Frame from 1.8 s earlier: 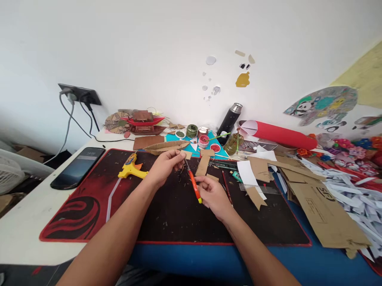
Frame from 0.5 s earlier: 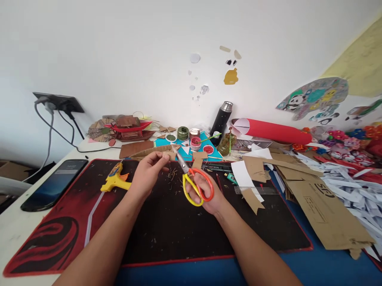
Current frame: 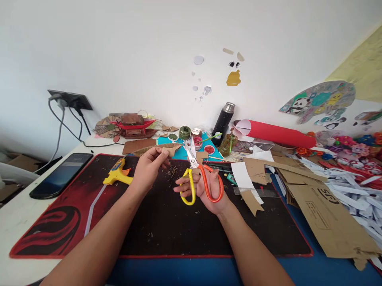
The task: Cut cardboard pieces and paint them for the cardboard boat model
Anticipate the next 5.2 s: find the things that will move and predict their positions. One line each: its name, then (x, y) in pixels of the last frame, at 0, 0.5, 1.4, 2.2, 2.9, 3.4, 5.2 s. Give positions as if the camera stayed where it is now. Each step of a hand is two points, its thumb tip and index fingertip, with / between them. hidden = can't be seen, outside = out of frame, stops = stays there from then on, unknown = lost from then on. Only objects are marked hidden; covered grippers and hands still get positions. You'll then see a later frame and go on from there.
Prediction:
orange and yellow scissors: (196, 168) (190, 176) (187, 180) (187, 180) (186, 180) (186, 181) (184, 185)
small brown cardboard piece: (171, 151) (171, 154) (174, 158) (175, 159) (176, 161) (174, 160) (172, 164)
left hand: (172, 150)/(168, 157) (174, 151)/(168, 159) (177, 155)/(170, 161) (178, 156)/(171, 163) (181, 159)/(175, 167) (181, 159)/(175, 167) (179, 163)/(168, 170)
right hand: (214, 168)/(187, 174) (184, 177)/(180, 175) (178, 182)/(176, 179) (177, 183)/(178, 179) (175, 183)/(178, 182) (175, 184)/(176, 182) (177, 186)/(176, 190)

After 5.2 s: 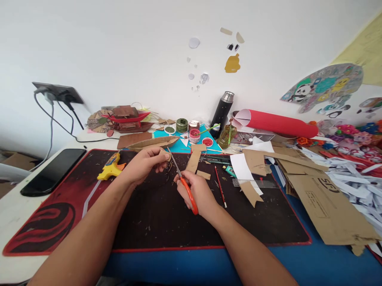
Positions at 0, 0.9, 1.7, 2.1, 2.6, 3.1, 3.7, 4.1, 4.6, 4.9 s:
orange and yellow scissors: (181, 179) (184, 176) (184, 179) (184, 179) (184, 180) (184, 179) (194, 169) stops
small brown cardboard piece: (168, 157) (166, 157) (167, 158) (167, 158) (167, 159) (167, 159) (174, 162) (177, 169) (180, 166) (183, 164)
left hand: (174, 156)/(164, 163) (172, 154)/(162, 162) (173, 158)/(161, 165) (172, 159)/(161, 165) (173, 158)/(162, 165) (173, 159)/(162, 165) (179, 162)/(169, 170) (186, 172)/(175, 178) (187, 175)/(181, 176) (186, 168)/(179, 169)
right hand: (174, 180)/(173, 184) (172, 176)/(174, 179) (170, 180)/(174, 184) (169, 181)/(174, 184) (169, 180)/(174, 183) (169, 181)/(176, 184) (180, 169)/(183, 172) (179, 172)/(181, 171) (182, 168)/(185, 169) (180, 171)/(184, 172)

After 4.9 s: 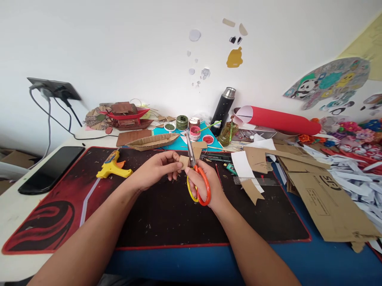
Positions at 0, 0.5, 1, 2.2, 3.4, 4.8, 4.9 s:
orange and yellow scissors: (195, 167) (187, 169) (188, 170) (186, 172) (188, 174) (184, 177) (184, 177)
small brown cardboard piece: (183, 161) (169, 148) (167, 147) (171, 152) (173, 153) (167, 157) (167, 157)
left hand: (187, 166)/(179, 167) (176, 148)/(168, 153) (174, 146)/(163, 150) (179, 151)/(168, 154) (180, 153)/(169, 156) (173, 158)/(164, 158) (173, 159)/(163, 158)
right hand: (180, 169)/(184, 170) (182, 169)/(175, 169) (178, 169)/(176, 174) (175, 173)/(178, 180) (172, 174)/(186, 182) (176, 179)/(178, 183) (176, 179)/(178, 184)

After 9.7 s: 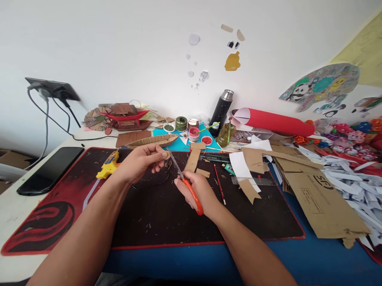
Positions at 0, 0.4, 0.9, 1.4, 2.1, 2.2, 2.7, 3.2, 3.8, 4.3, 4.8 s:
orange and yellow scissors: (183, 180) (183, 180) (182, 180) (182, 180) (182, 181) (182, 181) (182, 181) (183, 180) (190, 172) (191, 161) (191, 158)
small brown cardboard piece: (167, 155) (166, 155) (165, 155) (165, 157) (167, 157) (167, 157) (167, 157) (169, 159) (168, 152) (178, 158) (180, 160)
left hand: (172, 155)/(162, 158) (173, 155)/(161, 158) (171, 154)/(161, 157) (171, 156)/(161, 158) (172, 157)/(162, 159) (172, 157)/(162, 159) (173, 157)/(162, 158) (176, 158)/(164, 160) (173, 150)/(167, 155) (181, 158)/(176, 161) (183, 159)/(181, 155)
right hand: (174, 181)/(179, 186) (174, 182)/(179, 187) (171, 181)/(176, 187) (166, 182)/(175, 186) (172, 183)/(182, 191) (172, 183)/(181, 191) (169, 181)/(177, 188) (171, 179)/(181, 190) (176, 172)/(184, 180) (179, 158)/(186, 169) (178, 157)/(184, 164)

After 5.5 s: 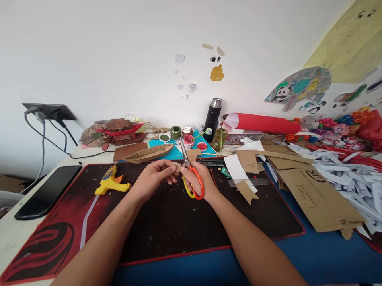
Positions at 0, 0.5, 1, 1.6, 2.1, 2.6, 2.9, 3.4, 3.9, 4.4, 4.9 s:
orange and yellow scissors: (189, 166) (179, 172) (180, 174) (180, 176) (180, 176) (180, 176) (181, 175) (178, 172) (180, 176) stops
small brown cardboard piece: (178, 168) (160, 157) (165, 159) (165, 160) (165, 160) (165, 161) (165, 160) (162, 159) (166, 161) stops
left hand: (181, 167)/(176, 171) (164, 153)/(160, 160) (168, 156)/(162, 161) (169, 157)/(162, 162) (171, 157)/(162, 162) (170, 158)/(162, 163) (168, 157)/(160, 161) (166, 155)/(158, 160) (169, 157)/(161, 162) stops
right hand: (177, 168)/(181, 171) (174, 170)/(171, 179) (170, 173)/(175, 182) (167, 177)/(175, 184) (167, 177)/(175, 185) (167, 178)/(177, 186) (168, 174)/(176, 184) (173, 172)/(172, 181) (167, 178)/(175, 184) (167, 178)/(175, 185) (166, 177)/(181, 186)

